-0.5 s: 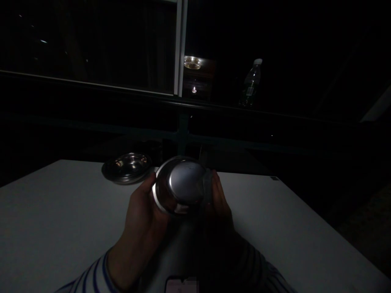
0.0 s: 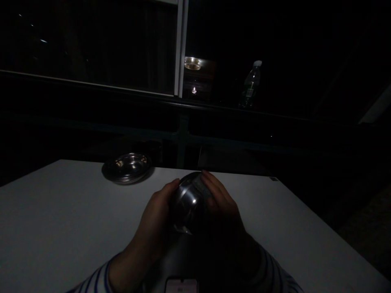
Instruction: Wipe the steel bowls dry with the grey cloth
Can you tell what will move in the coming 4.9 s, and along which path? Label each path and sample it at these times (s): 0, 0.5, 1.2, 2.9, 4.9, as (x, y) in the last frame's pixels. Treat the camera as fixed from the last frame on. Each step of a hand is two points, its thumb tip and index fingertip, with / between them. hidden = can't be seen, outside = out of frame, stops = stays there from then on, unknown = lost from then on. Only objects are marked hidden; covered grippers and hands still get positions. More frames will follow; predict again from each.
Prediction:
small steel bowl: (189, 202) (186, 202) (183, 203) (188, 193) (194, 212)
grey cloth: (202, 189) (180, 199) (175, 209) (187, 189) (231, 190)
right hand: (207, 200)/(199, 177) (176, 231)/(167, 211) (177, 218)/(173, 197) (175, 222)/(169, 202) (233, 175)/(225, 168)

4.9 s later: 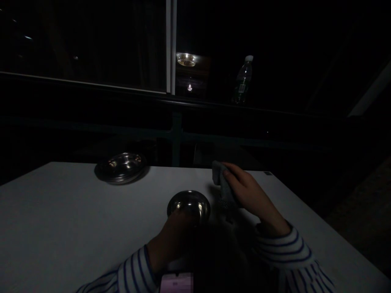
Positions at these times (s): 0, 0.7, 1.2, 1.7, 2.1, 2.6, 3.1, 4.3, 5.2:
small steel bowl: (189, 209) (191, 221) stops
grey cloth: (224, 186) (218, 196) (206, 198) (199, 192) (200, 185) (202, 192) (200, 192) (195, 178) (195, 179)
left hand: (199, 231)/(205, 222) (209, 184)/(209, 179) (203, 183)/(201, 187) (194, 172)/(193, 181) (197, 170)/(200, 179) (193, 173)/(193, 173) (187, 167)/(191, 166) (191, 170)/(197, 171) (199, 178)/(206, 178)
right hand: (225, 171)/(218, 164) (218, 184)/(206, 175) (213, 193)/(204, 181) (203, 198)/(199, 177) (204, 190)/(194, 179) (217, 176)/(208, 173) (222, 172)/(219, 163) (198, 191)/(191, 178) (202, 185)/(195, 180)

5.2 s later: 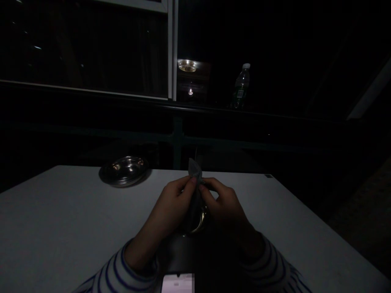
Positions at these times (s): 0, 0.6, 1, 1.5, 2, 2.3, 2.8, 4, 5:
grey cloth: (195, 181) (208, 180) (227, 196) (223, 200) (195, 194) (194, 196) (209, 200) (203, 200) (198, 184)
left hand: (199, 179)/(205, 180) (175, 178)/(176, 171) (201, 200)/(197, 175) (210, 191)/(210, 195) (181, 166)/(182, 164) (182, 168)/(183, 167) (201, 186)/(203, 186) (188, 180)/(189, 184) (157, 165)/(157, 161)
right hand: (201, 187)/(195, 182) (245, 162)/(240, 160) (254, 168)/(247, 161) (244, 164)/(238, 158) (229, 170)/(224, 160) (219, 177)/(220, 162) (214, 183)/(213, 172) (222, 179)/(215, 172) (241, 169)/(237, 162)

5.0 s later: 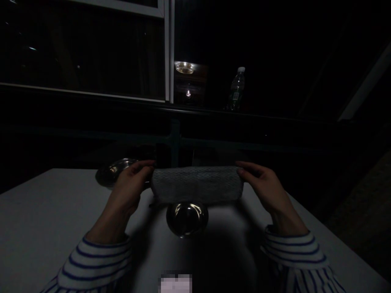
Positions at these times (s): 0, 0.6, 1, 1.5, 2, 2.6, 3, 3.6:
grey cloth: (197, 185) (197, 188) (207, 198) (202, 203) (188, 201) (189, 208) (194, 201) (203, 210)
left hand: (156, 167)/(156, 163) (163, 170)/(163, 174) (178, 188)/(178, 181) (195, 194)/(193, 189) (185, 174)/(187, 178) (187, 182)/(194, 182) (184, 178)/(189, 174) (190, 194)/(193, 190)
right hand: (238, 169)/(234, 163) (237, 171)/(232, 171) (241, 164)/(238, 164) (233, 172)/(227, 166) (214, 207)/(204, 199) (208, 195)/(203, 176) (212, 185)/(203, 181) (208, 188)/(204, 189)

